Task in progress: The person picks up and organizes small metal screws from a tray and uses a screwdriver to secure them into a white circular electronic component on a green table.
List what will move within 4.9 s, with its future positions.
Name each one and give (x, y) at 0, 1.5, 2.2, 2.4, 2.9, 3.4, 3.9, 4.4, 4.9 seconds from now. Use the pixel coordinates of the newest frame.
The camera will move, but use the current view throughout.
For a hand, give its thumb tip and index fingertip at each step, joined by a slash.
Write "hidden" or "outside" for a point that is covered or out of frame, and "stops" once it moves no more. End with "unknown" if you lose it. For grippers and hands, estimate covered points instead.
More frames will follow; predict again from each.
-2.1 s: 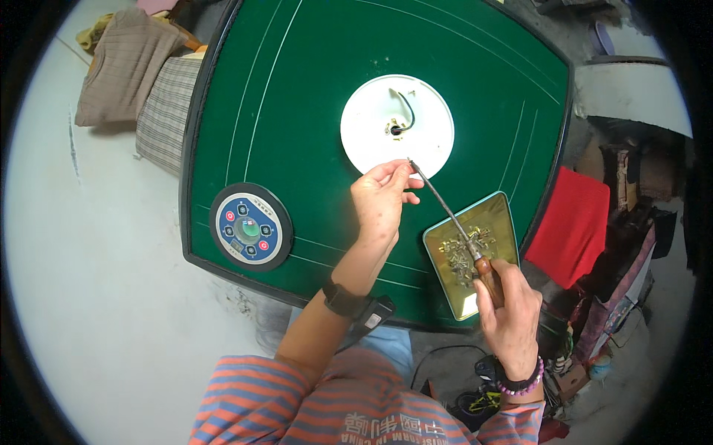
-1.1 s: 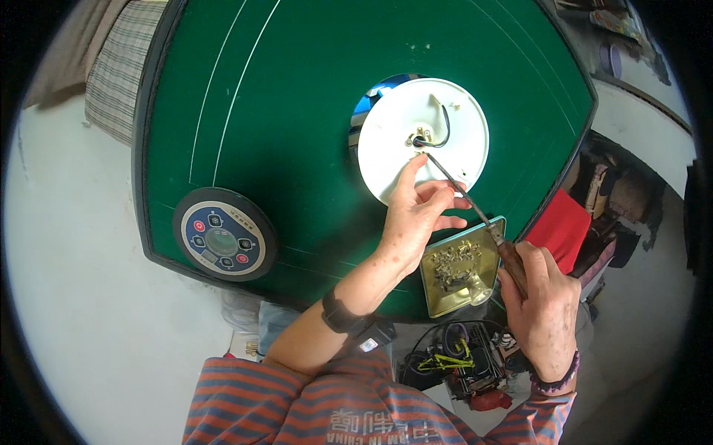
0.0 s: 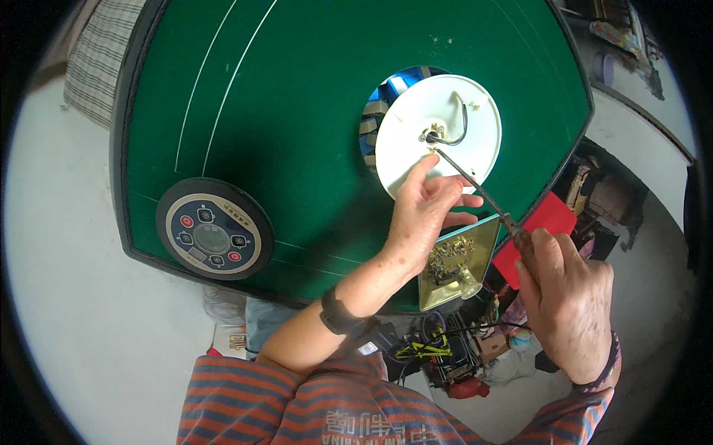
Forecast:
wooden-handled screwdriver: (497, 208) (505, 207) (511, 205) (502, 212) (502, 209) (505, 214) (507, 213) (507, 202) (508, 197)
left hand: (458, 179)/(443, 156) (469, 170)/(485, 175) (470, 170)/(486, 176) (469, 173)/(484, 179) (465, 171)/(480, 175) (466, 170)/(482, 178) (471, 171)/(487, 181) (472, 167)/(487, 176) (471, 165)/(487, 172)
right hand: (529, 265)/(540, 234) (535, 250)/(543, 227) (539, 235)/(540, 253) (520, 255)/(526, 236) (527, 243)/(532, 227) (528, 241)/(530, 247) (538, 233)/(543, 265) (537, 238)/(544, 214) (545, 241)/(542, 213)

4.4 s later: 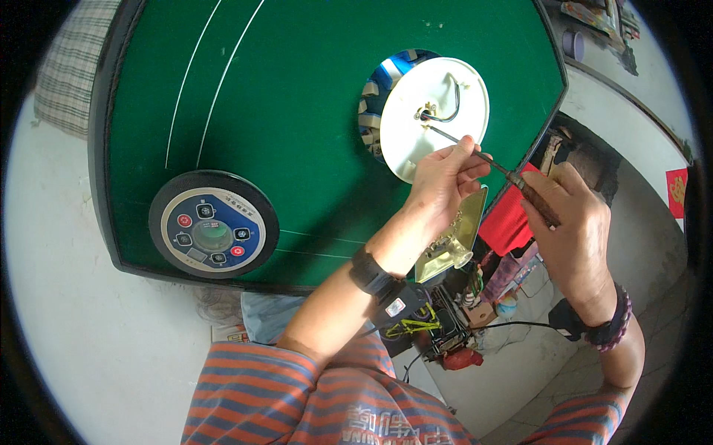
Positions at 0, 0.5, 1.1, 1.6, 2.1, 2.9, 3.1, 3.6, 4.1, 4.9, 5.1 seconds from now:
wooden-handled screwdriver: (501, 169) (502, 164) (502, 165) (501, 167) (504, 167) (504, 172) (504, 173) (502, 177) (506, 182) (485, 264) (479, 274)
small metal screw: (427, 126) (426, 126) (425, 126) (424, 125) (423, 125) (426, 127) (426, 126) (430, 127) (434, 158) (438, 200) (461, 233)
left hand: (464, 138)/(478, 146) (464, 137)/(478, 142) (458, 135)/(473, 141) (458, 135)/(472, 141) (455, 133)/(468, 138) (454, 133)/(466, 138) (454, 132)/(467, 136) (468, 195)/(468, 191) (421, 123)/(423, 118) (439, 201)/(437, 198) (463, 232)/(461, 227)
right hand: (533, 199)/(537, 178) (541, 201)/(536, 176) (541, 197)/(538, 175) (538, 195)/(543, 178) (537, 200)/(543, 170) (539, 202)/(542, 180) (537, 208)/(544, 178) (534, 215)/(540, 192) (523, 219)/(534, 202) (498, 291)/(488, 281) (484, 301)/(476, 290)

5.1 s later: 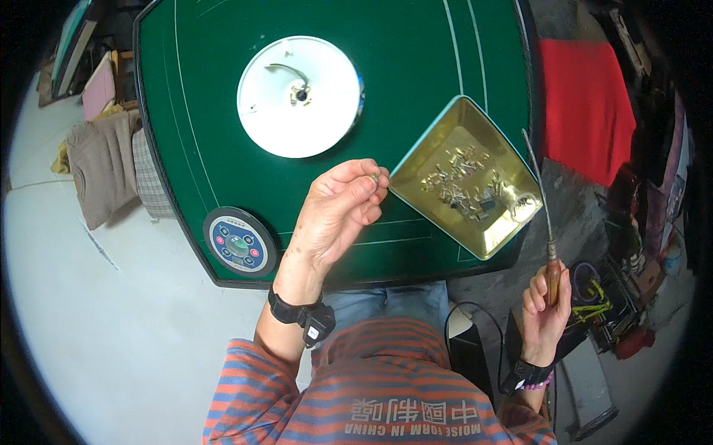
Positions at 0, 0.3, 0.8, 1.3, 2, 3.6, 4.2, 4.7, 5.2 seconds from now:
wooden-handled screwdriver: (549, 228) (553, 255) (545, 272) (537, 272) (538, 269) (460, 267) (454, 231) (399, 152) (367, 119)
small metal screw: (374, 178) (444, 209) (461, 222) hidden hidden hidden hidden hidden hidden
small metal screw: hidden hidden hidden hidden hidden (365, 197) (352, 160) (310, 110) (301, 103)
left hand: (370, 176)/(376, 171) (440, 207)/(441, 200) (463, 224)/(460, 217) (443, 196)/(440, 191) (463, 201)/(467, 195) (354, 195)/(368, 197) (341, 159)/(356, 162) (323, 121)/(338, 111) (316, 113)/(329, 94)
right hand: (569, 271)/(553, 255) (566, 291)/(552, 276) (552, 305)/(542, 292) (542, 301)/(534, 296) (542, 298)/(534, 294) (503, 313)/(496, 291) (485, 284)/(497, 255) (445, 202)/(433, 164) (411, 151)/(387, 113)

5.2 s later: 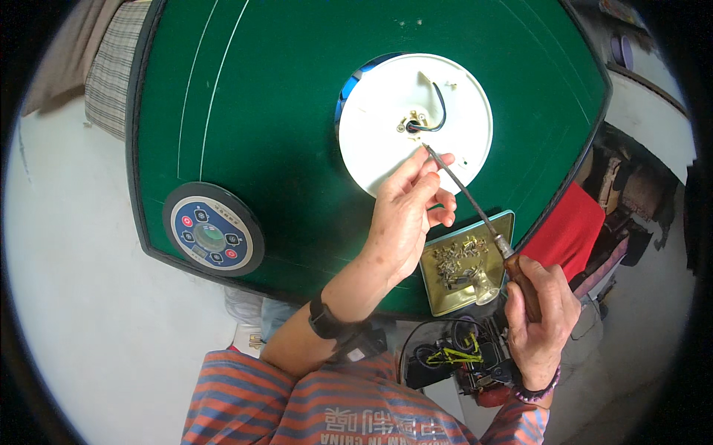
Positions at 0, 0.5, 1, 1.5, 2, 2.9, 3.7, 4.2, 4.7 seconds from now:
wooden-handled screwdriver: (492, 230) (491, 222) (483, 213) (492, 211) (491, 210) (490, 213) (498, 202) (489, 209) (487, 201)
small metal screw: (424, 145) (419, 139) (411, 138) (408, 138) (408, 137) (402, 140) (403, 138) (401, 138) (391, 138)
left hand: (436, 170)/(443, 148) (431, 159)/(445, 147) (432, 162)/(454, 157) (454, 166)/(475, 171) (460, 165)/(481, 175) (466, 169)/(487, 182) (472, 170)/(492, 176) stops
right hand: (513, 284)/(527, 260) (515, 282)/(527, 251) (513, 279)/(521, 242) (523, 284)/(538, 247) (516, 280)/(533, 239) (506, 273)/(521, 251) (531, 239)/(523, 255) (515, 242)/(506, 250) (510, 227)/(506, 260)

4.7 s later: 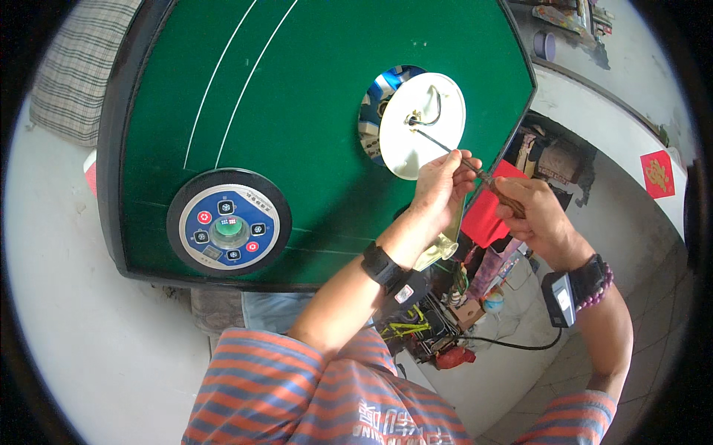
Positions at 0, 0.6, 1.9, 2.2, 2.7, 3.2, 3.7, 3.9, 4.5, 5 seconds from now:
wooden-handled screwdriver: (477, 170) (476, 177) (480, 175) (477, 170) (480, 170) (479, 166) (476, 160) (480, 160) (480, 155) (484, 163)
left hand: (456, 148)/(468, 153) (455, 153)/(466, 158) (456, 150)/(466, 157) (453, 148)/(464, 153) (456, 147)/(465, 156) (455, 142)/(466, 149) (449, 140)/(463, 146) (451, 140)/(464, 145) (450, 135)/(461, 142) (444, 137)/(457, 143)
right hand: (501, 183)/(500, 202) (501, 189)/(495, 195) (498, 201)/(506, 181) (505, 181)/(498, 199) (508, 180)/(517, 208) (510, 192)/(511, 171) (511, 181)/(513, 164) (516, 184)/(516, 168) (518, 176)/(525, 169) (522, 184)/(531, 180)

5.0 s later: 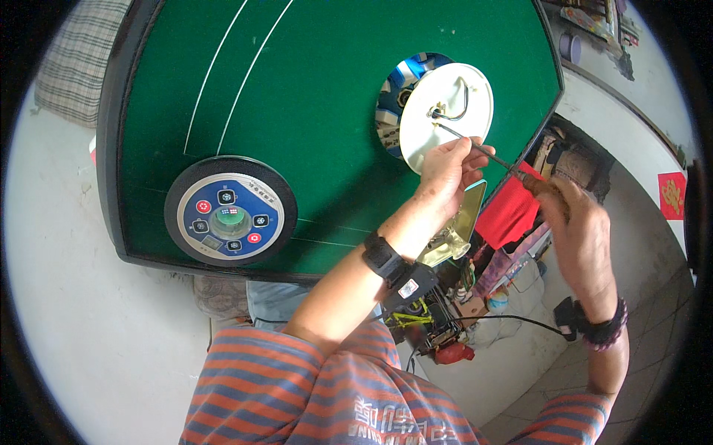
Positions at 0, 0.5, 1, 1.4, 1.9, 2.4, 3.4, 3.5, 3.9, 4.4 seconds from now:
wooden-handled screwdriver: (508, 166) (504, 165) (504, 170) (503, 174) (499, 183) (493, 241) (468, 222) (464, 215) (475, 199) (476, 192)
left hand: (466, 133)/(480, 141) (465, 133)/(478, 141) (464, 135)/(476, 143) (463, 136)/(475, 142) (436, 151)/(436, 143) (425, 120)/(425, 113) (442, 170)/(438, 176) (448, 169)/(452, 178) (451, 156)/(462, 167) (451, 152)/(463, 161)
right hand: (546, 195)/(556, 191) (535, 202)/(548, 181) (531, 202)/(542, 186) (531, 202)/(539, 195) (528, 206)/(523, 214) (508, 266)/(497, 267) (472, 255)/(483, 243) (472, 251)/(485, 237) (486, 240)/(500, 219) (491, 235)/(504, 214)

